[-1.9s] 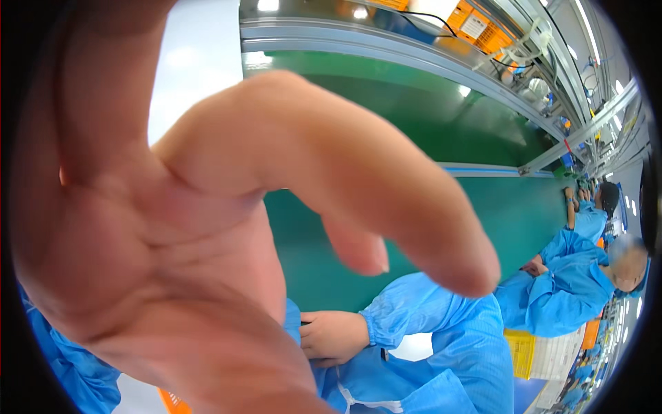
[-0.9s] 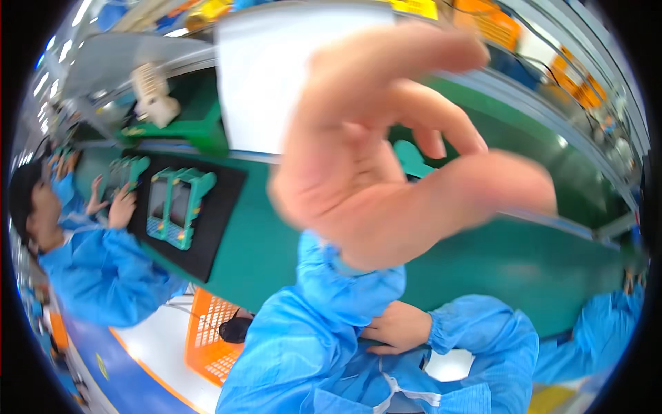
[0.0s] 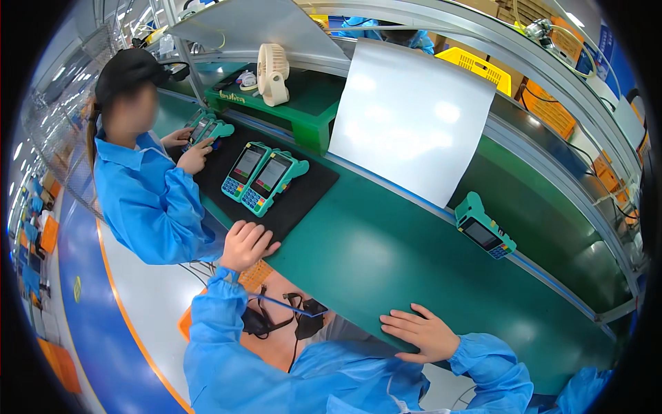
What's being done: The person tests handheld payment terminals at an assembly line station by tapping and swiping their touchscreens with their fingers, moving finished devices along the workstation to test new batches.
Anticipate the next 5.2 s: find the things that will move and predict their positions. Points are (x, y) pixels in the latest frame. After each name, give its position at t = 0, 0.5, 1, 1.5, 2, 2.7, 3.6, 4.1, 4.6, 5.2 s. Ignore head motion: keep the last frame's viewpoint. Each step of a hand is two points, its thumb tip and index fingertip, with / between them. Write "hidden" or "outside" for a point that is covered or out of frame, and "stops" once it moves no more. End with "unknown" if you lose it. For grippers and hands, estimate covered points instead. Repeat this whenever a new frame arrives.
black mat: (267, 188) (314, 220) (424, 295) (438, 299) stops
green payment terminal: (245, 171) (286, 199) (416, 285) (431, 292) (429, 303) stops
green payment terminal: (272, 181) (325, 212) (447, 303) (462, 308) (456, 320) stops
left hand: (274, 243)/(267, 231) (339, 280)/(351, 268) (448, 382)/(461, 374) (407, 313)/(402, 271) (417, 323)/(414, 287) (409, 317)/(409, 290) (416, 320)/(414, 290) (421, 321)/(417, 286) stops
right hand: (398, 354)/(384, 327) (402, 344)/(393, 320) (476, 334)/(481, 317) (472, 332)/(492, 309) (464, 334)/(480, 307) stops

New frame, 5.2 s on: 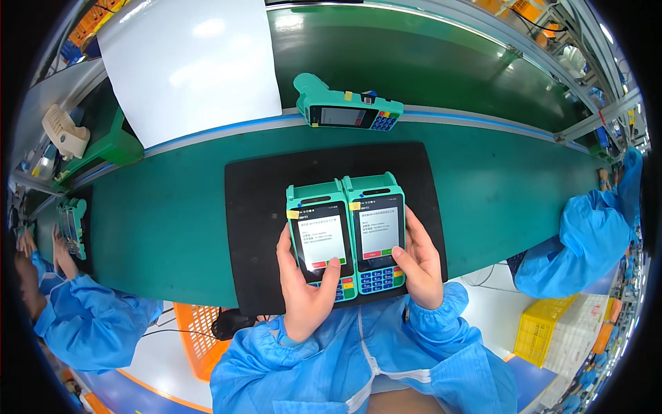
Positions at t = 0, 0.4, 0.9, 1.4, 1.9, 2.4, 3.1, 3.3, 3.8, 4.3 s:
left hand: (333, 262)/(294, 224) (314, 254)/(291, 224) (331, 233)/(333, 212) (300, 248)/(300, 228) (317, 234)/(318, 215) (299, 251)/(301, 232) (298, 292)/(306, 273) (311, 290)/(316, 271) (346, 273)/(344, 255) (334, 282)/(333, 261)
right hand: (393, 251)/(402, 205) (394, 243)/(396, 209) (382, 225)/(370, 205) (406, 234)/(392, 211) (409, 238)/(394, 214) (409, 241)/(394, 219) (410, 269)/(394, 252) (402, 269)/(386, 254) (379, 257)/(360, 239) (386, 268)/(365, 250)

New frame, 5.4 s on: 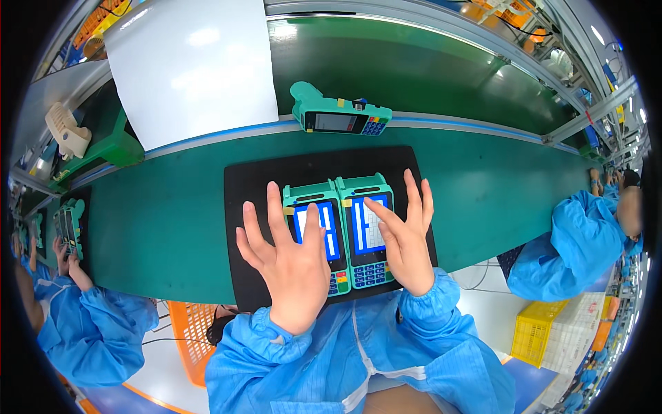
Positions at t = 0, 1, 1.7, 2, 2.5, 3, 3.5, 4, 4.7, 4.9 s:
black mat: (328, 226) (328, 226) (328, 226) (328, 226) (407, 217) (489, 185) (523, 166) (508, 164) hidden hidden
green payment terminal: (317, 239) (317, 239) (317, 239) (317, 239) (416, 224) (508, 196) (538, 182) hidden hidden hidden
green payment terminal: (368, 232) (368, 232) (368, 232) (368, 232) (453, 217) (525, 194) (549, 180) hidden hidden hidden
left hand: (313, 238)/(311, 218) (307, 279)/(306, 259) (302, 263)/(307, 241) (222, 257)/(209, 244) (312, 252)/(318, 229) (343, 272)/(349, 251) (357, 278)/(366, 256) (395, 276)/(410, 251) (403, 269)/(415, 246) (406, 262)/(415, 242)
right hand: (384, 227)/(366, 207) (394, 258)/(375, 243) (390, 244)/(373, 227) (411, 245)/(396, 229) (317, 284)/(305, 247) (456, 226)/(452, 196) (484, 165)/(485, 154) (419, 92)/(406, 92) (412, 95)/(406, 92) (419, 93)/(414, 88)

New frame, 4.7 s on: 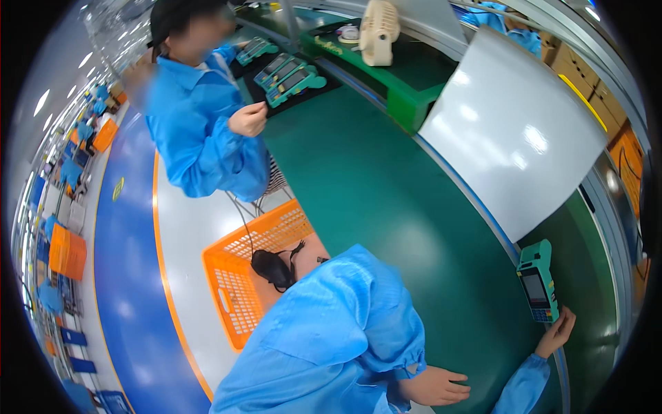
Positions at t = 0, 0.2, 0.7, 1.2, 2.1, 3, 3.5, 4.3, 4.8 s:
black mat: (290, 83) (290, 83) (290, 83) (290, 83) (290, 83) (335, 153) (345, 160) (446, 326) (455, 330)
green payment terminal: (273, 70) (273, 70) (273, 70) (273, 70) (273, 70) (313, 114) (320, 121) (438, 303) (451, 315)
green payment terminal: (282, 78) (282, 78) (282, 78) (282, 78) (282, 78) (330, 133) (343, 139) (464, 338) (476, 347)
green payment terminal: (294, 85) (294, 85) (294, 85) (294, 85) (294, 85) (344, 156) (364, 162) (511, 391) (514, 387)
left hand: (433, 404)/(458, 400) (438, 402)/(459, 398) (439, 403)/(459, 400) (434, 403)/(460, 401) (431, 402)/(456, 399) (313, 221)/(298, 186) (330, 222)/(334, 211) outside (409, 341)/(428, 311)
right hand: (563, 314)/(563, 309) (566, 317)/(567, 310) (563, 321)/(565, 314) (563, 321)/(564, 315) (560, 322)/(561, 316) (554, 322)/(552, 317) (557, 319)/(555, 314) (536, 378)/(537, 370) (499, 395)/(508, 370)

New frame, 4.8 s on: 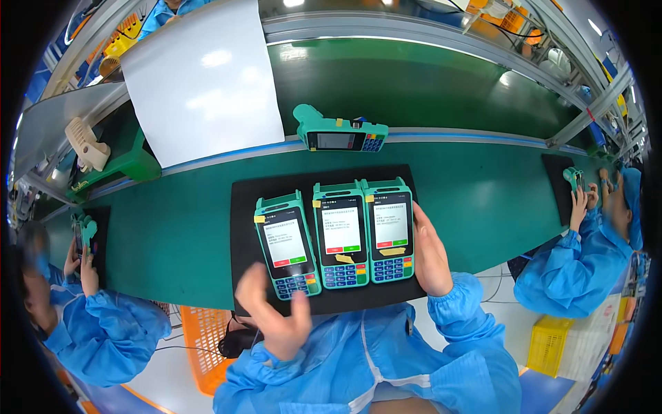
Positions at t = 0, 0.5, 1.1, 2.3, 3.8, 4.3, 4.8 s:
left hand: (292, 293)/(259, 269) (285, 276)/(264, 246) (345, 275)/(346, 261) (324, 279)/(327, 263) (338, 275)/(341, 260) stops
right hand: (425, 228)/(410, 202) (405, 241)/(408, 206) (401, 243)/(406, 207) unknown

